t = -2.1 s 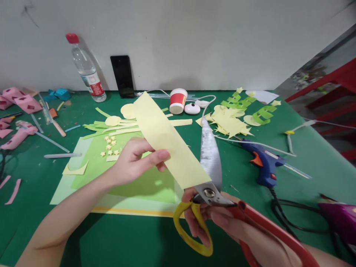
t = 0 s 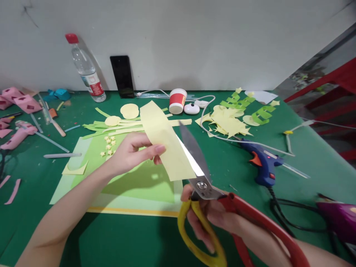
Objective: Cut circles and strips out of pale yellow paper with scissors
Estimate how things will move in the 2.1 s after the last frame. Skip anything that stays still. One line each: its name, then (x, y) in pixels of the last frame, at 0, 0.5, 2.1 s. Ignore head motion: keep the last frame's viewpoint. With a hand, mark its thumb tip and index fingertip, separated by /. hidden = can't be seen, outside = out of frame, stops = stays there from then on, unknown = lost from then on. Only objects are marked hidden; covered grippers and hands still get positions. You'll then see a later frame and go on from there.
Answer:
wide pale yellow paper strip: (165, 141) (120, 98) (144, 139)
left hand: (165, 149)/(160, 162) (126, 102)/(124, 118) (169, 156)/(163, 148)
right hand: (207, 207)/(180, 203) (197, 168)/(197, 168) unknown

